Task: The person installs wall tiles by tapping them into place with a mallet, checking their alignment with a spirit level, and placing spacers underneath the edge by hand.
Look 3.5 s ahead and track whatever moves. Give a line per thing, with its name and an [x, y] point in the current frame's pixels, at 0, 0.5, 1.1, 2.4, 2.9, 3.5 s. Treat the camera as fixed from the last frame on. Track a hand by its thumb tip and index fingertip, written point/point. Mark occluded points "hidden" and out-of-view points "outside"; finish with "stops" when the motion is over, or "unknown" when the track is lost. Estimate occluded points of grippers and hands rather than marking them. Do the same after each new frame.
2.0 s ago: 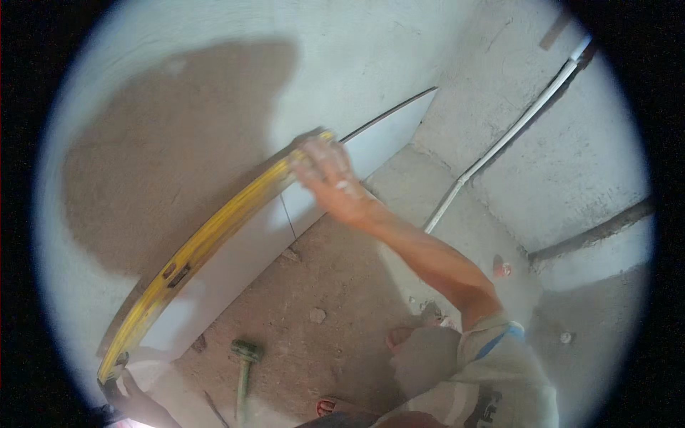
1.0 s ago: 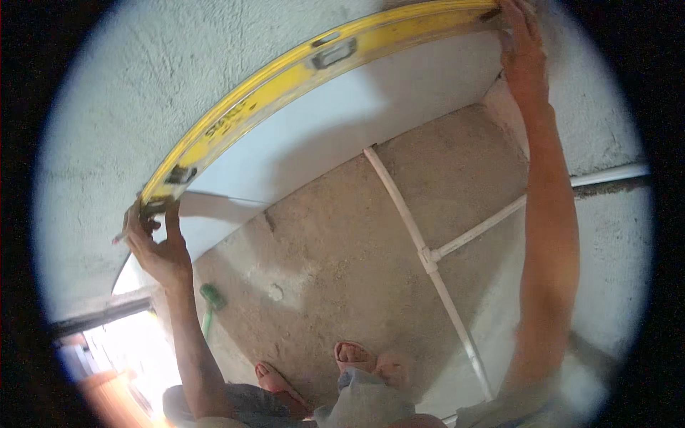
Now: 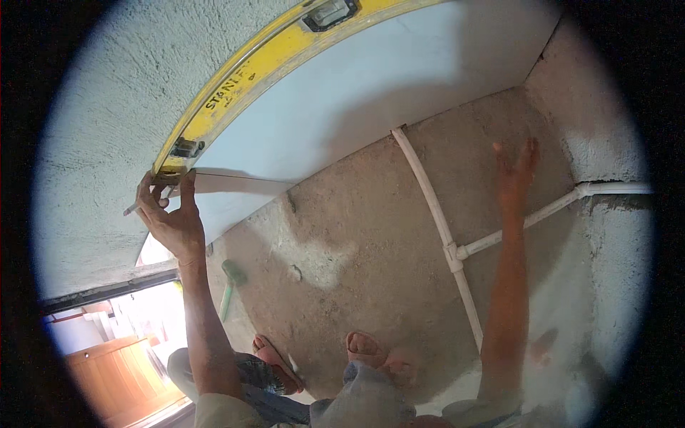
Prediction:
yellow spirit level: [323, 15] [327, 17] [349, 24] [357, 33] [335, 27] [335, 27]
cigarette: [133, 209] [132, 212] [133, 212] [131, 227] [158, 96] hidden
left hand: [189, 174]/[154, 170] [188, 176]/[152, 172] [191, 177]/[152, 172] [195, 184]/[143, 185] [288, 75]/[248, 43] [244, 98]/[186, 78]
right hand: [495, 144]/[528, 127] [492, 154]/[512, 140] [497, 153]/[515, 145] stops

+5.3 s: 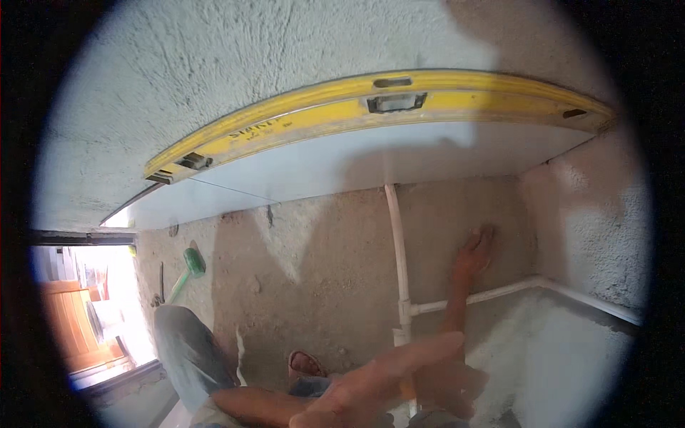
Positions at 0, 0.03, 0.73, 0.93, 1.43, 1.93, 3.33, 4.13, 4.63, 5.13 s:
cigarette: [410, 398] [413, 401] [403, 326] [366, 320] [375, 326] [384, 332] [241, 306] [232, 364] [329, 412] [408, 386]
left hand: [282, 384]/[434, 349] [284, 384]/[438, 351] [384, 323]/[409, 321] [379, 333]/[390, 326] [396, 348]/[403, 343] [398, 351]/[405, 344] [241, 322]/[263, 320] [241, 387]/[280, 376] [336, 395]/[360, 358] [178, 192]/[128, 165]
right hand: [479, 231]/[490, 226] [477, 231]/[489, 225] [478, 229]/[490, 225] [479, 229]/[490, 225] [478, 228]/[489, 225] [477, 229]/[491, 224] [472, 308]/[489, 298] [354, 400]/[356, 392] [573, 200]/[577, 178] [584, 140]/[612, 113]

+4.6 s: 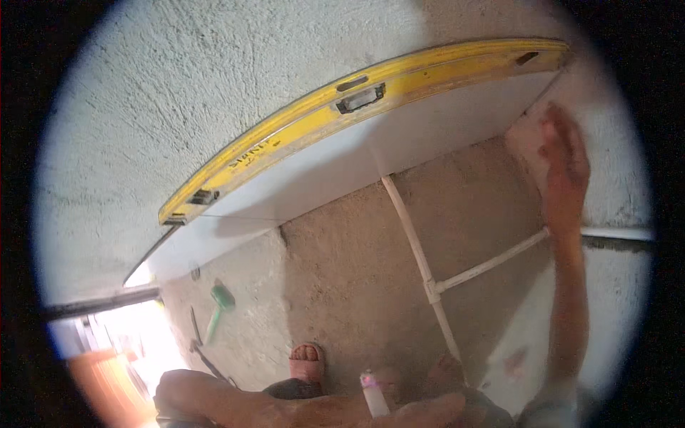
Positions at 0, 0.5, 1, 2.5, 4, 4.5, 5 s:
yellow spirit level: [359, 96] [359, 96] [357, 90] [237, 175] [248, 160] [241, 162] [238, 173]
cigarette: [376, 398] [448, 391] stops
left hand: [381, 381]/[396, 341] [192, 229]/[142, 213] [190, 218]/[158, 206] [182, 220]/[157, 204] [190, 214]/[160, 205] [188, 215]/[156, 205] [180, 217]/[157, 203]
right hand: [553, 137]/[551, 116] [550, 80]/[567, 45] [553, 70]/[565, 42] [558, 66]/[565, 41] [547, 68]/[559, 39] [549, 69]/[548, 47] [554, 65]/[545, 49]

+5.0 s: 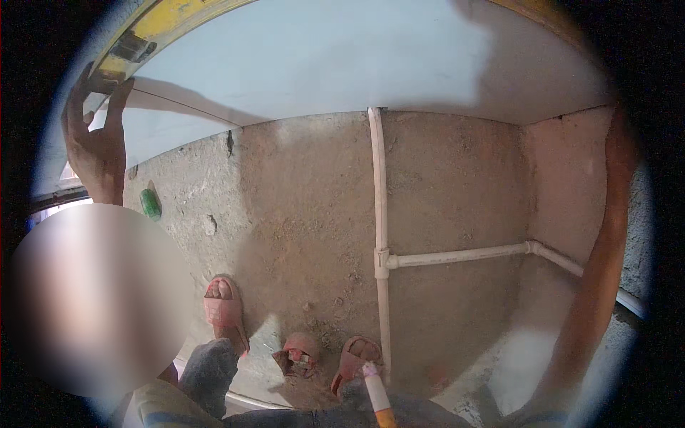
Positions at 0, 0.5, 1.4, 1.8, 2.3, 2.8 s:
yellow spirit level: [177, 15] [185, 9] outside outside outside outside
left hand: [114, 90]/[94, 70] [112, 94]/[92, 74] [119, 88]/[94, 67] [117, 95]/[93, 69] [115, 94]/[91, 71] [170, 54]/outside
right hand: [620, 92]/[617, 74] [616, 87]/[632, 73] [507, 125]/[495, 122] [513, 123]/[501, 120] [509, 116]/[496, 116] [511, 118]/[498, 117]

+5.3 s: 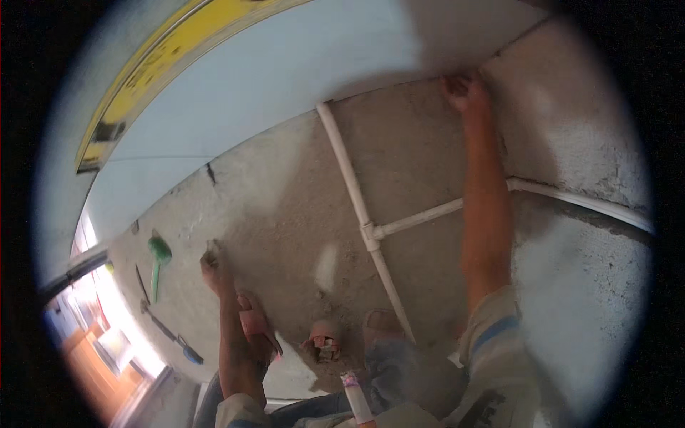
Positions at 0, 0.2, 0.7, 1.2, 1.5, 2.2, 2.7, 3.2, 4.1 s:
small stone chip spacer: [212, 247] [226, 235] [443, 103] [448, 88] [444, 85] stops
left hand: [222, 247]/[212, 248] [234, 231]/[228, 230] [415, 118]/[410, 109] [401, 98]/[400, 89] [412, 110]/[406, 95] [409, 102]/[409, 96] [438, 100]/[432, 84] [435, 99]/[429, 84] [433, 97]/[427, 83]
right hand: [475, 74]/[462, 73] [473, 77]/[457, 74] [434, 110]/[434, 103] [439, 96]/[456, 82] [435, 95]/[451, 80] [435, 91]/[452, 81] [462, 78]/[458, 83] [477, 87]/[465, 82] [470, 90]/[462, 79]

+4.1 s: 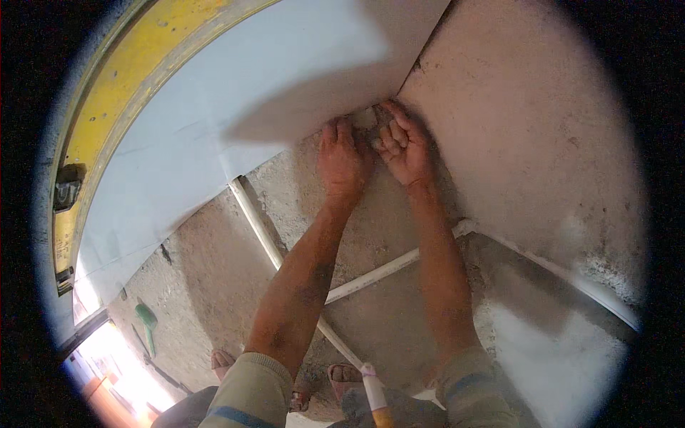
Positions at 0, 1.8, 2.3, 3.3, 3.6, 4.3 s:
left hand: [358, 136]/[348, 120] [366, 132]/[344, 119] [363, 135]/[349, 122] [341, 207]/[330, 188] [274, 314]/[267, 301] [257, 329]/[239, 316]
right hand: [401, 117]/[389, 105] [402, 117]/[385, 101] [400, 119]/[384, 103] [406, 117]/[392, 105] [405, 114]/[389, 99] [264, 318]/[134, 117]

